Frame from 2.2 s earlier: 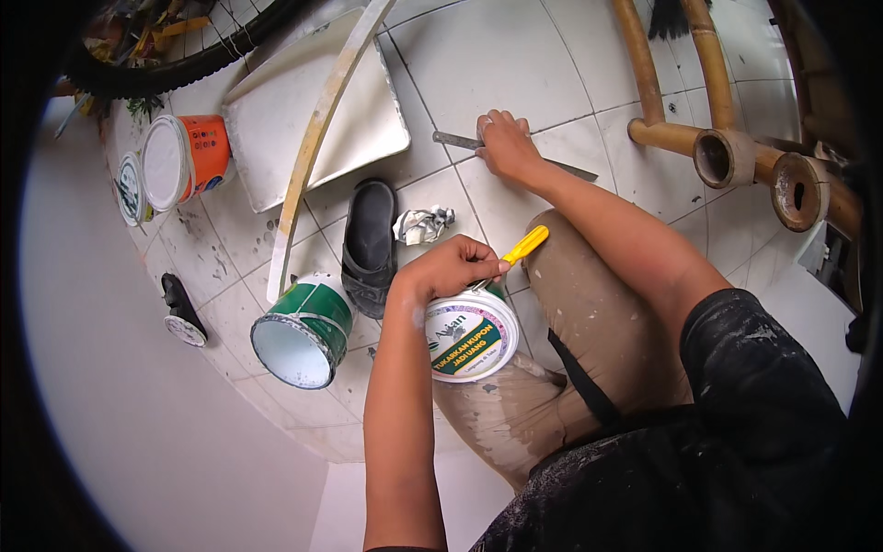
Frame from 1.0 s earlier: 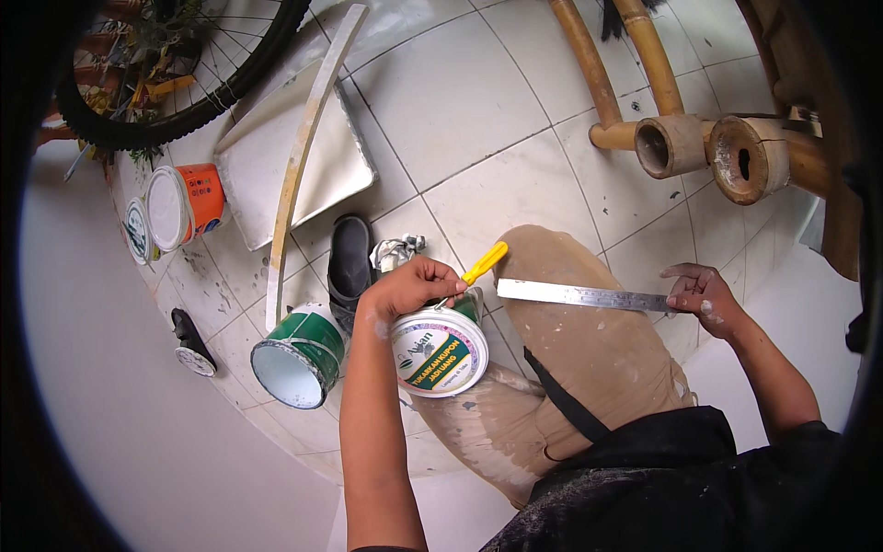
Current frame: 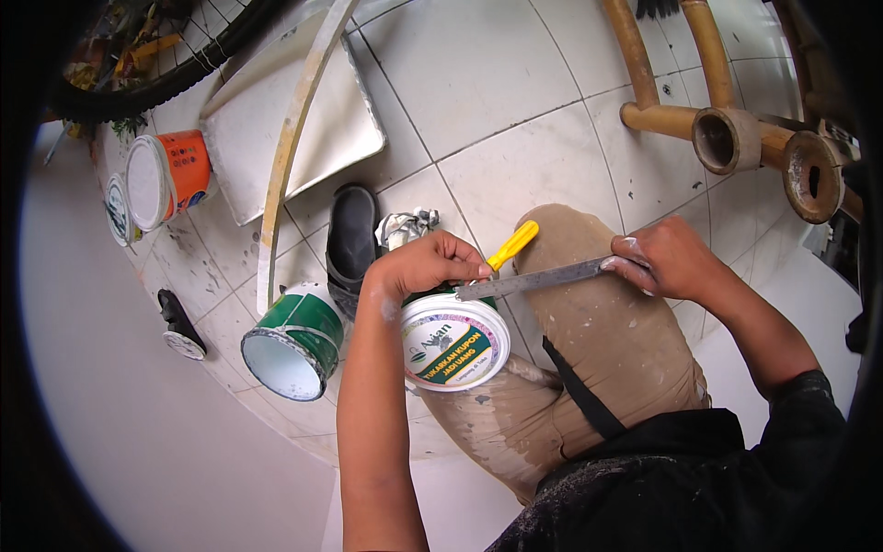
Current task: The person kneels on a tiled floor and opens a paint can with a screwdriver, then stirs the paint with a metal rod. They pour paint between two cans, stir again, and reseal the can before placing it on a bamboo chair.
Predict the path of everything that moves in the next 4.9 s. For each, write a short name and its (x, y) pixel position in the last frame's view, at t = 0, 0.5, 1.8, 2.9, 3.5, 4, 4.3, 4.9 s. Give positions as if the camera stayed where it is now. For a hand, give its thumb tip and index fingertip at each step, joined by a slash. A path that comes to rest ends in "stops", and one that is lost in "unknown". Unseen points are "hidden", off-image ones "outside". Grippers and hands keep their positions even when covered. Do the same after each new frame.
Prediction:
steel ruler: (555, 276) (555, 276) (551, 251) (521, 240) (517, 257) (549, 287) (536, 261) (547, 288)
yellow-handled screwdriver: (499, 258) (501, 257) (487, 250) (468, 253) (459, 257) (468, 256) (470, 253) (473, 250)
left hand: (484, 275)/(487, 280) (486, 275)/(488, 282) (470, 276)/(478, 271) (457, 267)/(482, 227) (462, 253)/(478, 225) (470, 249)/(487, 226) stops
right hand: (608, 266)/(628, 260) (616, 267)/(633, 259) (477, 291)/(500, 285) (468, 300)/(484, 288) (448, 303)/(487, 303) (457, 305)/(507, 312) (452, 306)/(491, 300) (449, 303)/(491, 297)

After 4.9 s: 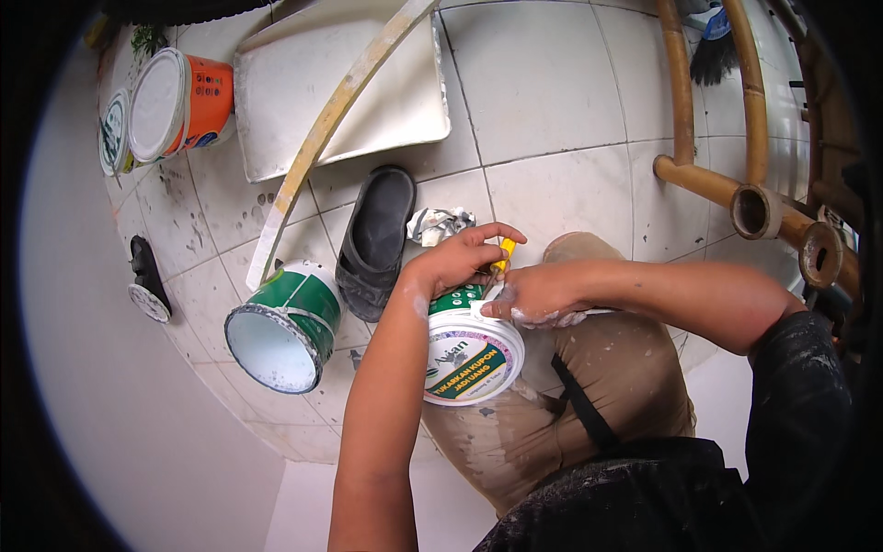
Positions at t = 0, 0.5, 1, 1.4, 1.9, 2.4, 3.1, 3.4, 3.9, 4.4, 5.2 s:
steel ruler: (574, 312) (569, 291) (562, 273) (561, 273) (557, 255) (538, 276) (540, 265) (541, 267) (553, 259) (566, 269) (607, 260)
yellow-handled screwdriver: (502, 262) (499, 244) (507, 237) (500, 226) (510, 197) stops
left hand: (505, 257)/(524, 245) (502, 248)/(511, 218) (507, 245)/(512, 220) (510, 236)/(505, 204) (462, 308)/(421, 273) (506, 341)/(404, 306) (506, 338)/(408, 305) (507, 338)/(408, 305) (507, 334)/(407, 303) (506, 333)/(414, 301) (489, 345)/(427, 306)
right hand: (479, 312)/(512, 312) (482, 311)/(501, 303) (491, 337)/(482, 285) (489, 335)/(506, 293) (486, 332)/(509, 288) (464, 329)/(493, 287) (468, 328)/(486, 282) (467, 328)/(486, 280) (463, 324)/(485, 278) (464, 323)/(478, 279) (485, 294)/(484, 260)

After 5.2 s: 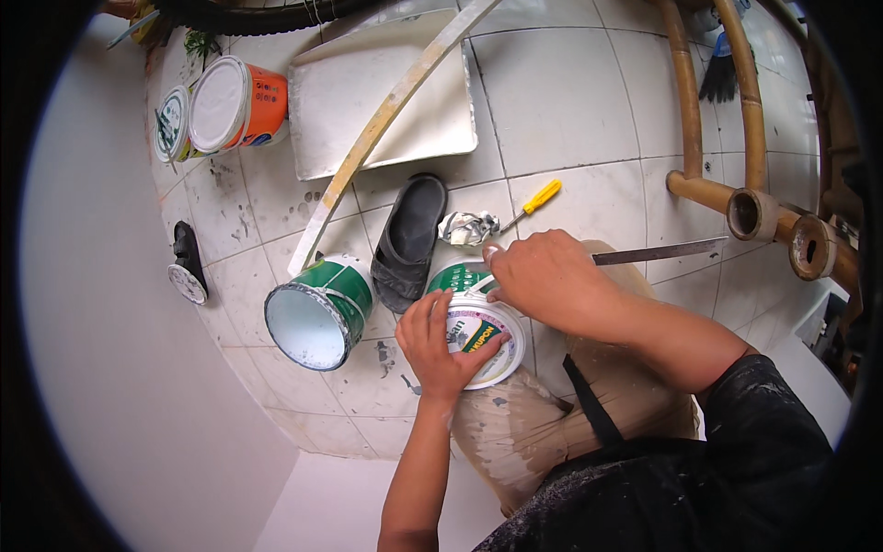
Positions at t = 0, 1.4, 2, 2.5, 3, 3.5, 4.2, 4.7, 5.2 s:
steel ruler: (610, 258) (531, 168) stops
round paint can lid: (472, 339) (472, 339) (472, 339) (506, 330) (502, 352) (506, 348) (500, 353) (493, 386) (511, 413)
left hand: (504, 335)/(451, 295) (549, 313)/(445, 318) (532, 294)/(451, 298) (543, 306)/(451, 306) (552, 309)/(451, 307) (557, 310)/(448, 309) (557, 316)/(455, 313) (550, 330)/(459, 343) (567, 369)/(466, 380)
right hand: (503, 286)/(503, 257) (470, 293)/(466, 260) (453, 259)/(464, 241) (459, 278)/(469, 260) (492, 278)/(497, 249) (497, 293)/(513, 257) (510, 312)/(522, 278) (527, 346)/(526, 319) (566, 375)/(568, 364)

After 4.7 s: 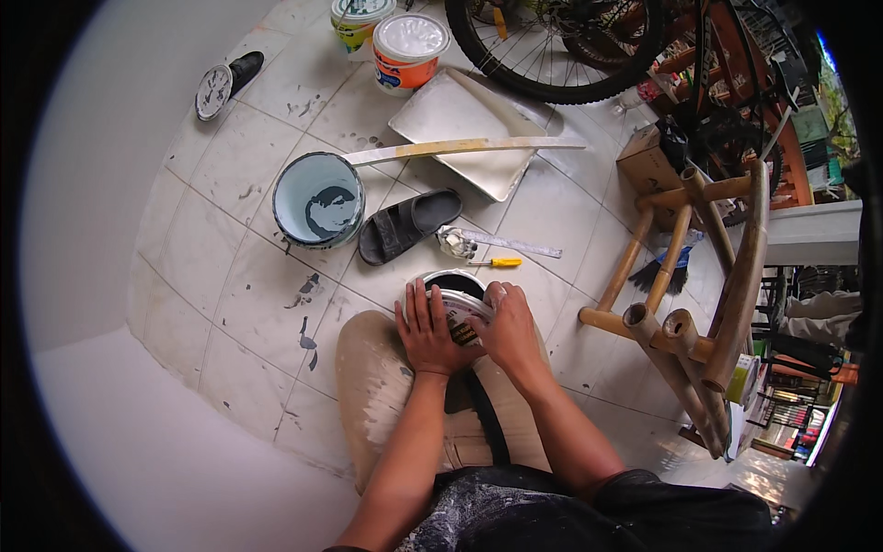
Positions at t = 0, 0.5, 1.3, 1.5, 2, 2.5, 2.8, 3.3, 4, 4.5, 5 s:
round paint can lid: (453, 320) (462, 342) (473, 391) (472, 402) (504, 399) (567, 368) (550, 306) (546, 285) (556, 289) stops
left hand: (483, 329)/(433, 287) (482, 362)/(423, 314) (434, 410)/(409, 376) (415, 402)/(412, 379) (449, 417)/(434, 369) (504, 390)/(494, 329) (433, 387)/(417, 349) (365, 414)/(348, 386) (385, 327)/(355, 318) stops
right hand: (472, 321)/(487, 298) (494, 352)/(504, 339) (501, 423)/(504, 414) (500, 434)/(501, 425) (549, 424)/(553, 401) (579, 392)/(568, 378) (560, 332)/(553, 326) (542, 308)/(535, 308) (468, 319)/(465, 315) (466, 314)/(466, 312) (465, 312)/(467, 312)

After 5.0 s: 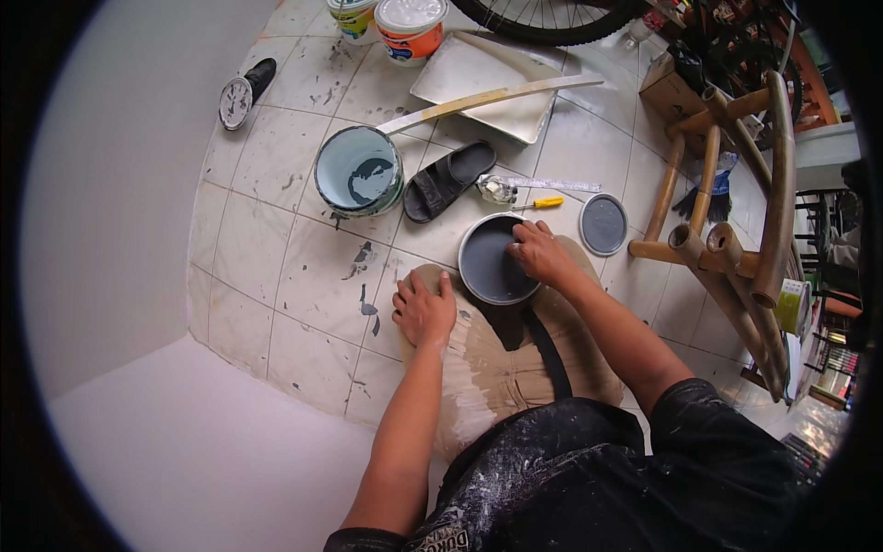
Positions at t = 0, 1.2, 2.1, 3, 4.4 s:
paint-coated scraper: hidden (540, 252) (554, 244) (551, 243) (564, 241)
left hand: (444, 277)/(411, 275) (446, 274)/(413, 271) (441, 267)/(415, 269) (432, 272)/(411, 270) (425, 316)/(408, 310)
right hand: (514, 253)/(516, 254) (540, 258)/(546, 251) (560, 245)/(570, 243) (555, 243)/(569, 241) (562, 246)/(576, 243)

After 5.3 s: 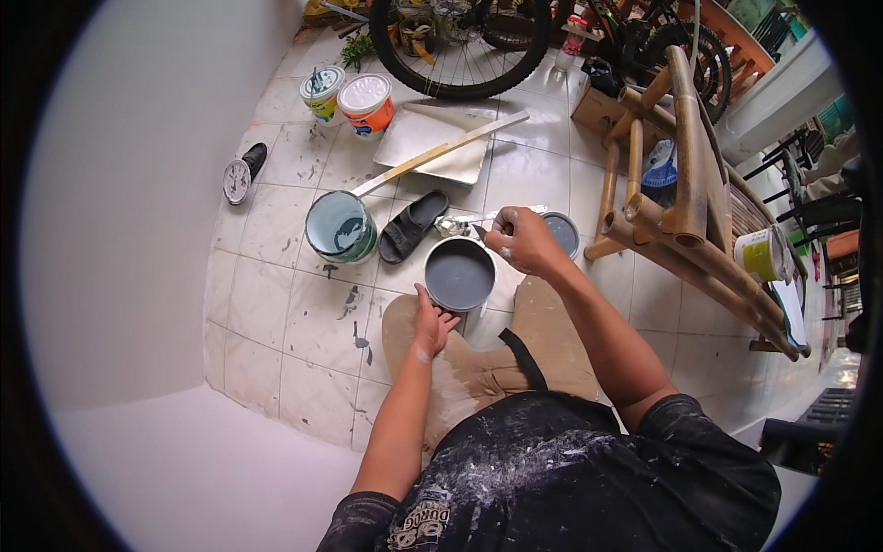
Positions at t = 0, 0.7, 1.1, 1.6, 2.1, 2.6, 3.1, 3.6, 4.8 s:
green paint can with grey paint: (459, 275) (500, 242) stops
paint-coated scraper: (488, 233) (531, 204) (540, 215) (543, 236) (540, 249) (543, 249) (550, 246) (562, 245) (565, 244)
left hand: (415, 284)/(425, 293) (461, 271)/(467, 273) (458, 270)/(472, 271) (446, 267)/(473, 266) (445, 268)/(472, 267) (443, 268)/(473, 267) (444, 268)/(473, 267) (442, 270)/(471, 270) (442, 271)/(468, 273)
right hand: (486, 238)/(499, 240) (533, 209)/(542, 214) (540, 217)/(545, 225) (542, 233)/(543, 240) (544, 245)/(544, 250) (549, 246)/(548, 255) (560, 243)/(559, 252) (565, 243)/(567, 249) (567, 269)/(573, 258)

